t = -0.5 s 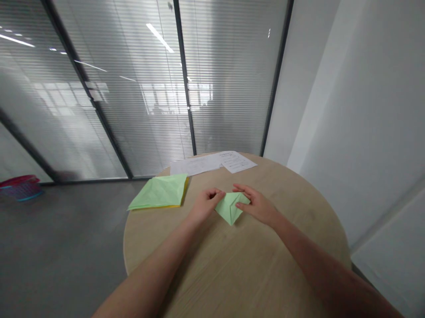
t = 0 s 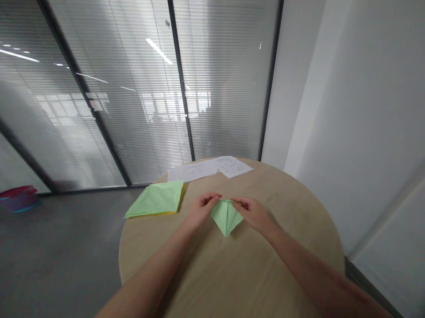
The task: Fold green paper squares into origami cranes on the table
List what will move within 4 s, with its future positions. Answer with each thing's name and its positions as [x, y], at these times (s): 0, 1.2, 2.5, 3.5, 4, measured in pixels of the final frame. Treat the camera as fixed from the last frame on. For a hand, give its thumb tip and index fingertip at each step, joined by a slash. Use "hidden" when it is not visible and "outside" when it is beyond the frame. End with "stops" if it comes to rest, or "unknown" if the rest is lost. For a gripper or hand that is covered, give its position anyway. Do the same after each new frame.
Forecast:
folded green origami paper: [226, 216] [230, 216] [227, 204] stops
left hand: [221, 198]/[222, 198] [223, 205]/[224, 208] [219, 205]/[221, 194] stops
right hand: [232, 204]/[228, 203] [233, 200]/[229, 205] [232, 208]/[231, 188] [236, 206]/[233, 195] [241, 207]/[233, 193]

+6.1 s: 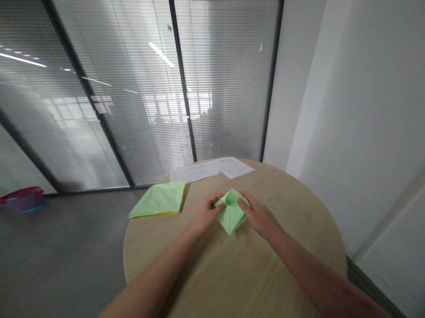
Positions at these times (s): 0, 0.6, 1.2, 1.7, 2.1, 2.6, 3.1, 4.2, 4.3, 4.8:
folded green origami paper: [232, 210] [231, 214] [229, 214] [230, 226] [232, 241] [231, 235] [233, 241] [232, 239] [232, 240] [234, 220]
left hand: [227, 205]/[229, 198] [227, 203]/[229, 202] [225, 201]/[227, 202] [227, 205]/[228, 204] [228, 203]/[227, 206] [228, 202]/[228, 205] [221, 197]/[224, 201] [226, 201]/[222, 211] [226, 200]/[223, 209] [222, 198]/[223, 199]
right hand: [238, 199]/[233, 196] [233, 208]/[230, 202] [232, 206]/[228, 198] [228, 219]/[226, 213] [227, 233]/[226, 230] [227, 229]/[226, 226] [229, 235]/[226, 233] [228, 232]/[229, 234] [229, 233]/[229, 235] [233, 215]/[232, 217]

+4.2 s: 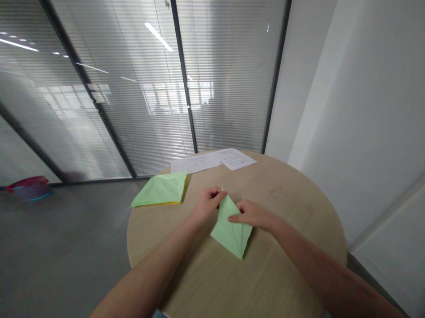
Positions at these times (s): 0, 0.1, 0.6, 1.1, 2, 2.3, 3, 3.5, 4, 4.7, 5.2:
folded green origami paper: [232, 228] [232, 230] [235, 210] [232, 202] [232, 203] [228, 187] [233, 203] [231, 198] [235, 194] [236, 211] [235, 214]
left hand: [227, 192]/[223, 202] [227, 191]/[224, 199] [223, 189]/[224, 190] [227, 194]/[220, 203] [225, 201]/[230, 199] [224, 195]/[230, 188] [232, 197]/[234, 202] [227, 194]/[226, 188] [225, 191]/[235, 194] [230, 202]/[230, 205] [224, 207]/[231, 199]
right hand: [229, 221]/[229, 223] [230, 223]/[230, 225] [233, 206]/[232, 207] [234, 197]/[234, 200] [232, 198]/[230, 198] [234, 195]/[231, 194] [234, 198]/[233, 199] [235, 196]/[232, 202] [234, 199]/[229, 197] [242, 194]/[242, 191] [240, 210]/[241, 209]

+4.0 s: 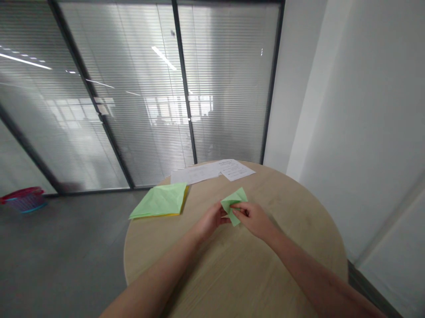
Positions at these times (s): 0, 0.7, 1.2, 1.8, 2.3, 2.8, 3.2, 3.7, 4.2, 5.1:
folded green origami paper: [234, 205] [236, 222] [235, 226] [239, 227] stops
left hand: [225, 203]/[235, 205] [230, 213]/[230, 217] [224, 219]/[231, 211] [237, 229]/[240, 229] [235, 231]/[238, 228] [235, 233]/[239, 226] [236, 232]/[239, 226] [236, 232]/[238, 226] [236, 232]/[238, 225] [235, 232]/[236, 217]
right hand: [234, 211]/[229, 209] [242, 205]/[242, 202] [240, 222]/[241, 221] [244, 218]/[240, 216] [242, 212]/[236, 204] [242, 213]/[235, 199] [240, 212]/[233, 204] stops

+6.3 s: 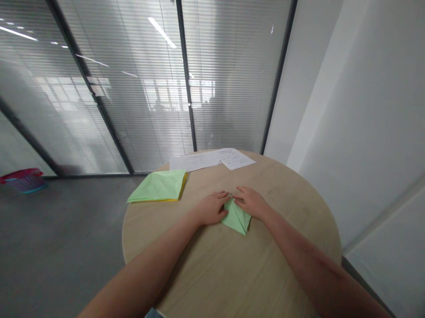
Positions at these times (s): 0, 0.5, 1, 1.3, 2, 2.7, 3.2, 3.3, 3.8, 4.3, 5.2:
folded green origami paper: [236, 216] [237, 215] [240, 219] [240, 219] [236, 213] [236, 213] [234, 213] [234, 211] [229, 186] [219, 193] [224, 201]
left hand: [225, 212]/[232, 198] [229, 213]/[232, 201] [232, 220]/[231, 209] [231, 219]/[237, 217] [234, 218]/[225, 214] [234, 220]/[225, 214] [233, 217]/[225, 206] [232, 217]/[224, 205] [216, 182]/[221, 190] [215, 192]/[220, 186] [224, 194]/[225, 192]
right hand: [235, 200]/[232, 196] [243, 206]/[242, 208] [243, 208]/[236, 207] [247, 210]/[244, 214] [241, 213]/[240, 193] [246, 197]/[247, 179] [242, 209]/[243, 204] [243, 207]/[245, 204] [240, 192]/[241, 192] [237, 205]/[224, 208] [231, 194]/[233, 196]

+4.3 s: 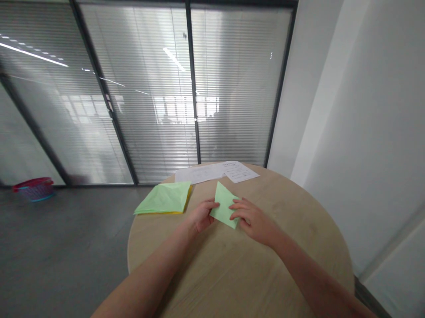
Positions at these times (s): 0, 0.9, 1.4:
folded green origami paper: [225, 206] [230, 214] [233, 216]
left hand: [221, 205]/[225, 199] [229, 207]/[230, 206] [234, 208]/[235, 208]
right hand: [243, 220]/[230, 221] [237, 207]/[238, 209] [235, 210]/[239, 211]

